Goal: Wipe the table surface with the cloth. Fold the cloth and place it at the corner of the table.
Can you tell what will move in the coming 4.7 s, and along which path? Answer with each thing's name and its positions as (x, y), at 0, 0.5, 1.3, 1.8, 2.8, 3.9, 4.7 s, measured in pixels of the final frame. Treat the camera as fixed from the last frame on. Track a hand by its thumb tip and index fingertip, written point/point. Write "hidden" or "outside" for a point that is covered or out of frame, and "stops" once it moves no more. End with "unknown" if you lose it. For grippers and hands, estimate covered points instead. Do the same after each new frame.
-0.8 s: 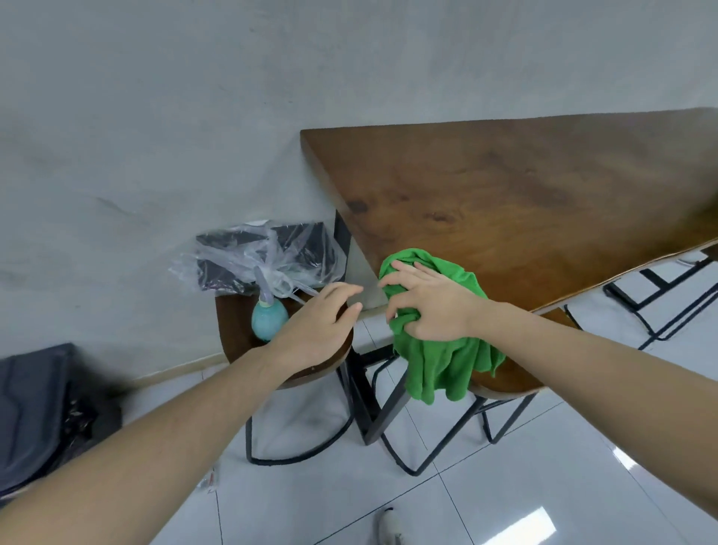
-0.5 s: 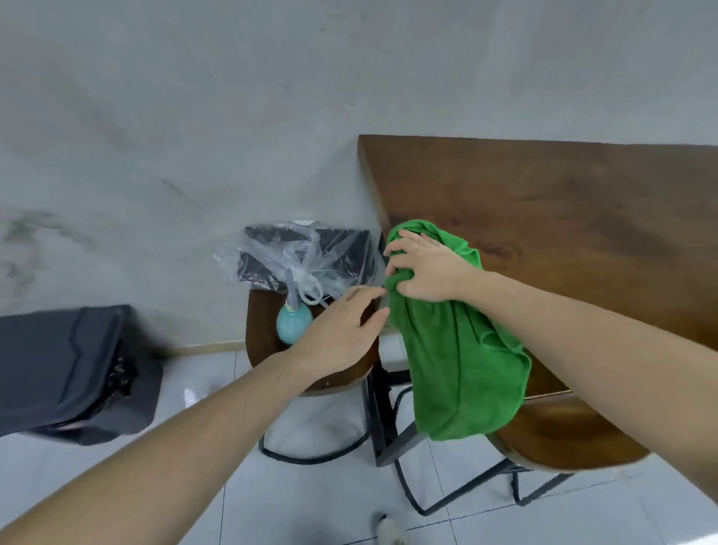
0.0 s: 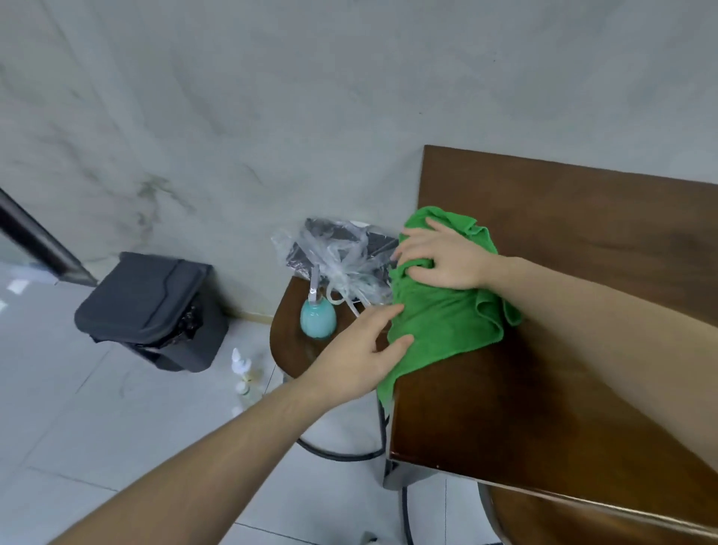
green cloth: (447, 298) (449, 281) (455, 221) (449, 199) (486, 208) (550, 310) (587, 297)
left hand: (410, 337)/(401, 306) (421, 339)/(408, 297) (453, 270)/(440, 237) (462, 243)/(453, 215) (464, 243)/(458, 222) (483, 232)/(477, 230) (550, 216)/(553, 203)
right hand: (406, 272)/(398, 269) (403, 267)/(406, 261) (416, 223)/(407, 216) (409, 203)/(410, 214) (460, 186)/(464, 179) (612, 288)/(629, 292) (629, 235)/(679, 234)

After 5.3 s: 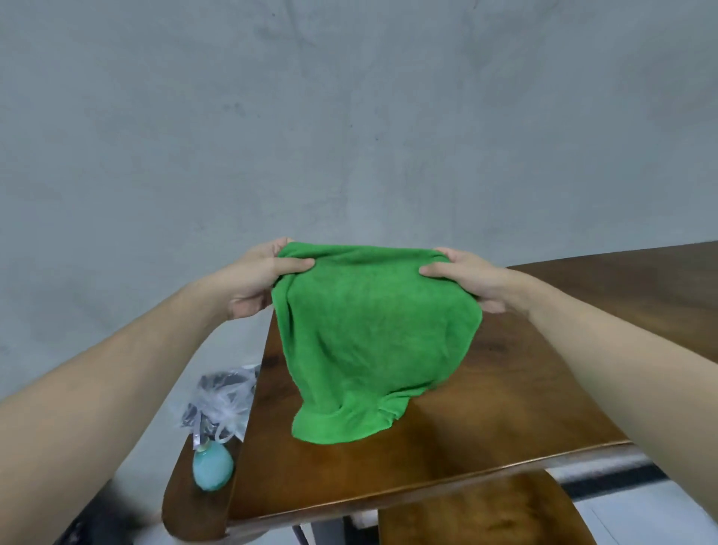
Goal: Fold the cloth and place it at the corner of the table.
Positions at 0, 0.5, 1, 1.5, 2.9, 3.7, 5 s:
green cloth: (368, 331) (371, 391) (371, 391) (369, 418) (358, 420) (357, 329) (310, 303)
left hand: (315, 266)/(313, 255) (303, 275)/(313, 271) (311, 309)/(301, 303) (294, 410)/(297, 401) (361, 342)/(353, 343) (337, 285)/(334, 278) (293, 302)/(307, 294)
right hand: (419, 272)/(411, 266) (406, 271)/(410, 275) (406, 305)/(421, 300) (450, 415)/(447, 407) (363, 339)/(368, 341) (370, 322)/(373, 315) (305, 314)/(317, 311)

